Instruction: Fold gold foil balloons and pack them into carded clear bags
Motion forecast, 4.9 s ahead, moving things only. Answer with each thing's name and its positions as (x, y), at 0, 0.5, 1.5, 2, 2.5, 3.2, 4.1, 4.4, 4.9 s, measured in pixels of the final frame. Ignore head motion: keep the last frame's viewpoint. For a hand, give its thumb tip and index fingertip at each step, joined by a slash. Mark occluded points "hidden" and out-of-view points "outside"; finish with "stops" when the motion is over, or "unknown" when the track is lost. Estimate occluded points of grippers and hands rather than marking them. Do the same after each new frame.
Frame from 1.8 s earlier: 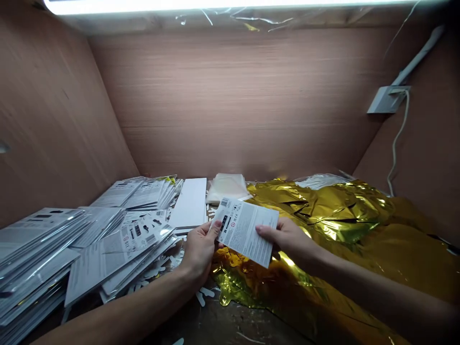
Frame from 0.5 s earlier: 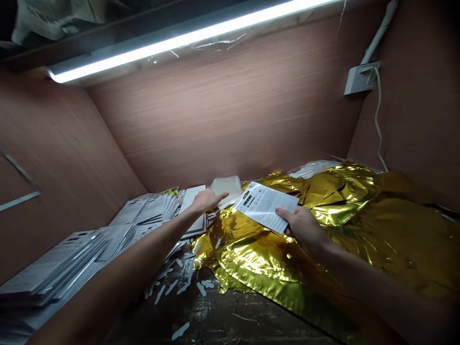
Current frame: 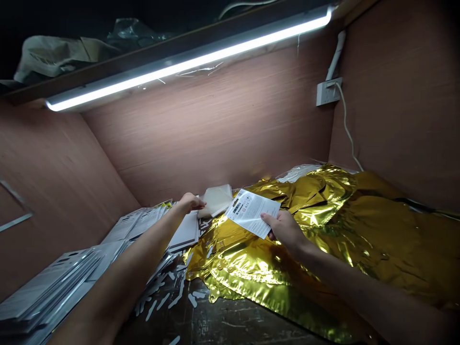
printed card with folded gold balloon: (253, 213) (236, 232) (239, 261) (242, 258) (244, 246) (241, 237) stops
clear plastic bag: (214, 199) (203, 191) (186, 223) (185, 223) (191, 226) (199, 222) stops
left hand: (207, 194)/(205, 197) (198, 189)/(200, 190) (198, 231)/(200, 232) (198, 233)/(201, 232) (207, 238)/(210, 236) (208, 240)/(216, 231) (213, 247)/(222, 237) (211, 245)/(217, 235) (210, 245)/(216, 236)
right hand: (260, 215)/(263, 227) (247, 230)/(251, 244) (246, 251)/(256, 264) (247, 248)/(256, 257) (248, 237)/(258, 250) (248, 231)/(256, 244) (250, 230)/(260, 245) (251, 230)/(261, 245) (248, 233)/(253, 246)

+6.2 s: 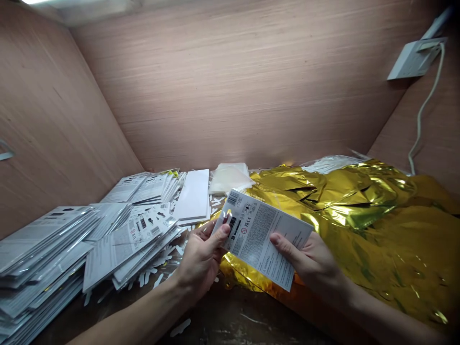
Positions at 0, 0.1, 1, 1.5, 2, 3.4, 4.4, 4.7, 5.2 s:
printed card with folded gold balloon: (264, 238) (260, 237) (236, 223) (237, 225) (236, 224) (225, 225) (223, 227) (225, 228) (222, 219)
clear plastic bag: (223, 222) (228, 223) (235, 223) (236, 225) (234, 224) (229, 227) (227, 231) (229, 232) (226, 221)
white plastic straw: hidden hidden hidden hidden hidden hidden (263, 200) (267, 197) (261, 184)
left hand: (234, 227)/(235, 217) (240, 230)/(242, 219) (229, 220)/(233, 214) (229, 223)/(233, 223) (234, 224)/(232, 220) (217, 216)/(221, 215) (215, 216)/(227, 216) (216, 217)/(227, 216) (212, 216)/(217, 209)
right hand: (271, 237)/(260, 237) (269, 235)/(259, 237) (269, 239)/(269, 258) (267, 239)/(268, 258) (264, 239)/(263, 259) (304, 175)/(303, 170) (281, 182)/(284, 178) (283, 180)/(286, 176) (280, 187)/(278, 184)

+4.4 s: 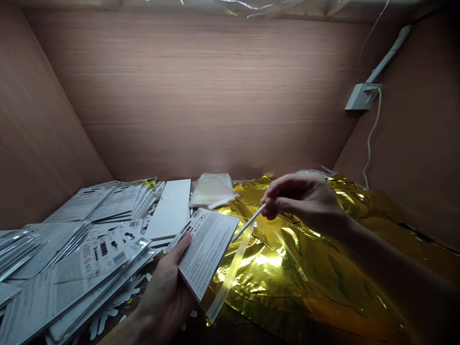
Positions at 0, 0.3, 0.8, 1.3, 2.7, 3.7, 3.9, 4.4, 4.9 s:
printed card with folded gold balloon: (205, 248) (207, 249) (205, 238) (205, 241) (187, 258) (182, 256) (183, 258) (182, 263) (175, 258)
clear plastic bag: (209, 252) (211, 253) (209, 241) (209, 244) (189, 264) (183, 264) (184, 265) (183, 270) (177, 266)
white plastic straw: (249, 222) (253, 218) (247, 204) (238, 213) (232, 280) outside outside outside (230, 300)
left hand: (196, 236)/(210, 234) (197, 237)/(210, 234) (192, 236)/(199, 227) (192, 236)/(200, 230) (163, 249)/(183, 225) (162, 229)/(191, 221) (158, 234)/(196, 222) (152, 245)/(204, 225) (131, 238)/(197, 215)
right hand: (267, 202)/(269, 197) (269, 199)/(272, 195) (265, 206)/(264, 203) (266, 221)/(255, 218) (255, 265)/(241, 276) outside/(204, 322) outside/(207, 321) outside/(197, 344) (269, 286)/(253, 289)

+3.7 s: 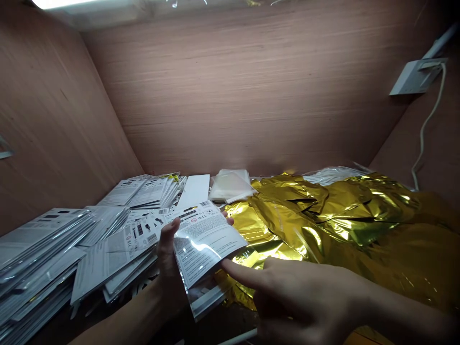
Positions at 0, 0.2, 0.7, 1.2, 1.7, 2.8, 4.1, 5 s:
printed card with folded gold balloon: (203, 241) (204, 242) (204, 246) (199, 241) (200, 236) (209, 242) (211, 245) (216, 249)
clear plastic bag: (204, 248) (205, 249) (205, 251) (200, 248) (203, 244) (212, 249) (214, 252) (218, 258)
white plastic straw: (239, 337) (239, 337) (239, 337) (248, 281) (256, 230) (255, 246) (259, 238) hidden
left hand: (186, 216)/(211, 211) (184, 219)/(216, 212) (180, 227)/(224, 214) (164, 219)/(217, 205) (168, 212)/(215, 205) (184, 224)/(222, 207) (191, 232)/(227, 214) (199, 231)/(237, 232)
right hand: (272, 338)/(223, 298) (265, 331)/(226, 299) (261, 341)/(217, 316) (286, 275)/(270, 276) (277, 231)/(268, 230) (262, 250)/(254, 237) (264, 245)/(296, 262) (269, 258)/(250, 252)

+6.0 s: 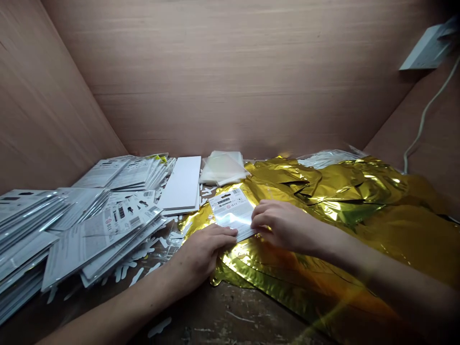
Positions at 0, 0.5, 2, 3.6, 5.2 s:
printed card with folded gold balloon: (234, 214) (232, 213) (232, 213) (231, 217) outside
clear plastic bag: (234, 216) (232, 214) (232, 214) (231, 218) outside
left hand: (231, 246)/(247, 243) (231, 243)/(243, 245) (231, 245)/(242, 245) (219, 237)/(220, 232) outside
right hand: (257, 232)/(251, 237) (235, 251)/(236, 261) (252, 247)/(251, 251) (255, 228)/(257, 229) (167, 156)/(163, 156)

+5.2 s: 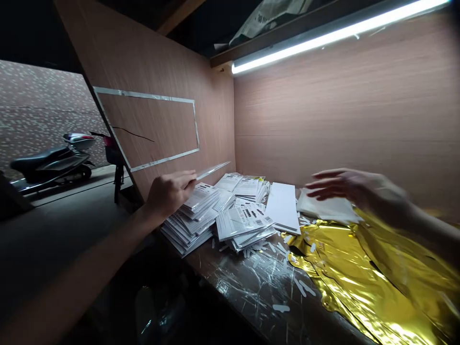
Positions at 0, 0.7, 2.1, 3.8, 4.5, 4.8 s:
printed card with folded gold balloon: (207, 173) (199, 196) hidden hidden hidden hidden
clear plastic bag: (207, 173) (199, 196) hidden hidden hidden hidden
flat gold foil balloon: (356, 268) (356, 268) (421, 301) (405, 293) (403, 299) (405, 293)
left hand: (195, 181)/(199, 179) (195, 204)/(192, 199) (364, 294)/(368, 295) (328, 287)/(348, 295) (322, 275)/(338, 287) (318, 273)/(341, 272)
right hand: (323, 184)/(310, 182) (220, 209)/(214, 207) outside unknown

